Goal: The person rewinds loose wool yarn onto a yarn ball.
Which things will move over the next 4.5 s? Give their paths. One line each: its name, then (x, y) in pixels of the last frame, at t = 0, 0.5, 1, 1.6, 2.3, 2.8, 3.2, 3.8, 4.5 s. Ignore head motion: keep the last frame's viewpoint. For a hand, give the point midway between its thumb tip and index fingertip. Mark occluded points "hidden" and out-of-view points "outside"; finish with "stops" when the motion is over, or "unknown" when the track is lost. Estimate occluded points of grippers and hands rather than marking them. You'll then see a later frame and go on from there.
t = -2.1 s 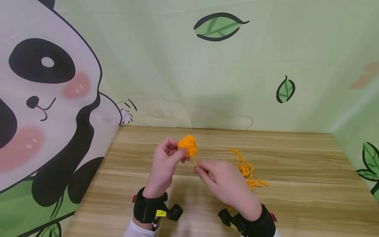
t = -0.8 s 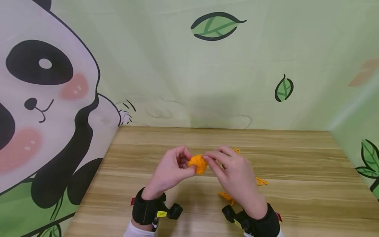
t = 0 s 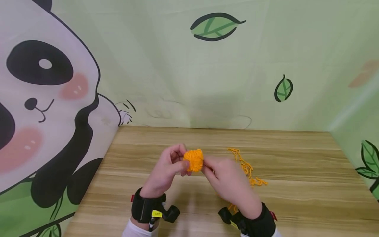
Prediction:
orange yarn ball: (194, 160) (190, 148) (202, 159) (208, 174) (198, 151) (206, 165) (209, 174) (201, 161) (198, 156)
loose orange yarn: (247, 170) (245, 170) (247, 165) (234, 198) (246, 168) (237, 201) (236, 198) (237, 202) (247, 165)
left hand: (186, 159) (186, 149) (196, 160) (198, 171) (192, 153) (200, 164) (202, 171) (193, 160) (190, 156)
right hand: (196, 163) (194, 174) (201, 164) (204, 157) (197, 171) (205, 159) (205, 158) (204, 166) (201, 168)

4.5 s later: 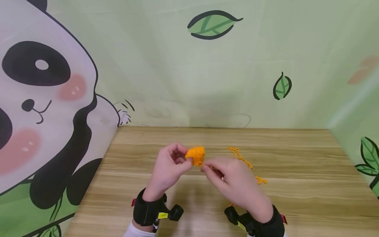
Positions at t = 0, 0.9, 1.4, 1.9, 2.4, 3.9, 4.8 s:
orange yarn ball: (196, 155) (200, 171) (194, 156) (193, 154) (195, 157) (187, 149) (193, 163)
loose orange yarn: (245, 163) (233, 198) (245, 170) (246, 168) (246, 166) (244, 170) (237, 153)
left hand: (189, 155) (190, 168) (185, 156) (186, 154) (188, 157) (181, 150) (187, 161)
right hand: (199, 167) (200, 156) (191, 172) (195, 174) (199, 171) (190, 174) (200, 159)

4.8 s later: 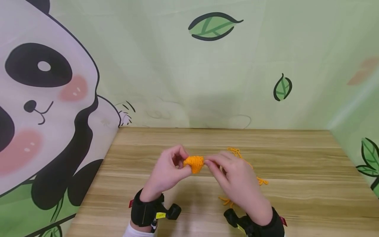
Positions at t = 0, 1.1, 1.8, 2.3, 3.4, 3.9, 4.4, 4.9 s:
orange yarn ball: (194, 164) (189, 149) (203, 156) (207, 172) (194, 154) (198, 161) (200, 171) (199, 173)
loose orange yarn: (238, 154) (245, 171) (247, 166) (229, 198) (244, 162) (227, 199) stops
left hand: (187, 161) (182, 150) (197, 158) (197, 170) (187, 153) (190, 159) (190, 167) (188, 168)
right hand: (201, 160) (189, 174) (198, 162) (204, 156) (199, 167) (204, 158) (205, 155) (201, 156)

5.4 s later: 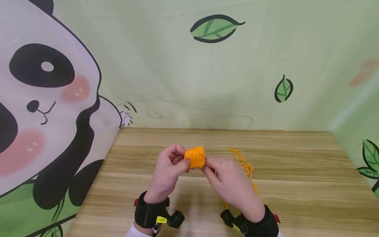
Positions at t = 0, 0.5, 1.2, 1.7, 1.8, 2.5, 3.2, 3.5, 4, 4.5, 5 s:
orange yarn ball: (195, 157) (199, 155) (202, 150) (209, 165) (210, 167) (193, 144) (204, 154) (208, 164) (209, 169) (200, 150) (203, 151)
loose orange yarn: (247, 169) (246, 170) (245, 163) (229, 184) (233, 191) (244, 165) (236, 151) (237, 198) (236, 194) (246, 166) (243, 158)
left hand: (186, 157) (193, 150) (196, 151) (201, 164) (201, 167) (188, 148) (197, 156) (201, 164) (198, 168) (192, 152) (196, 154)
right hand: (198, 165) (195, 173) (201, 164) (211, 152) (210, 152) (195, 170) (205, 159) (208, 156) (208, 154) (198, 169) (203, 163)

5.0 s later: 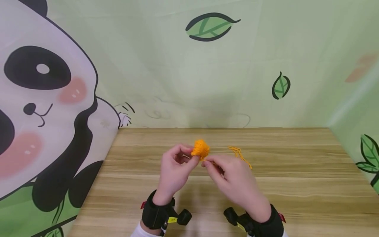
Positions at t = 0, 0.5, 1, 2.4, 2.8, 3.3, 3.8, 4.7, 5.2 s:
orange yarn ball: (201, 149) (211, 164) (208, 165) (200, 157) (202, 165) (204, 173) (192, 153) (188, 141) (199, 151)
loose orange yarn: (241, 156) (228, 185) (231, 189) (236, 150) (235, 149) (232, 189) (243, 164) (242, 165) (237, 152)
left hand: (194, 153) (201, 166) (198, 165) (192, 159) (193, 164) (192, 170) (184, 155) (183, 145) (192, 153)
right hand: (201, 162) (209, 152) (206, 152) (205, 160) (205, 158) (205, 156) (194, 164) (195, 174) (205, 159)

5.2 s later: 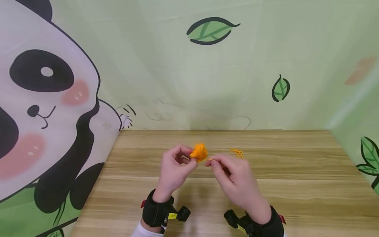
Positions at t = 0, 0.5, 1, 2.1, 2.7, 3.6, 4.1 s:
orange yarn ball: (200, 153) (207, 163) (208, 175) (190, 145) (199, 162) (200, 165) (187, 141)
loose orange yarn: (237, 153) (231, 190) (234, 190) (243, 165) (239, 152) (243, 162) (241, 168)
left hand: (193, 155) (198, 164) (196, 173) (184, 148) (191, 162) (189, 164) (181, 146)
right hand: (205, 160) (215, 151) (211, 149) (197, 172) (206, 158) (200, 163) (193, 177)

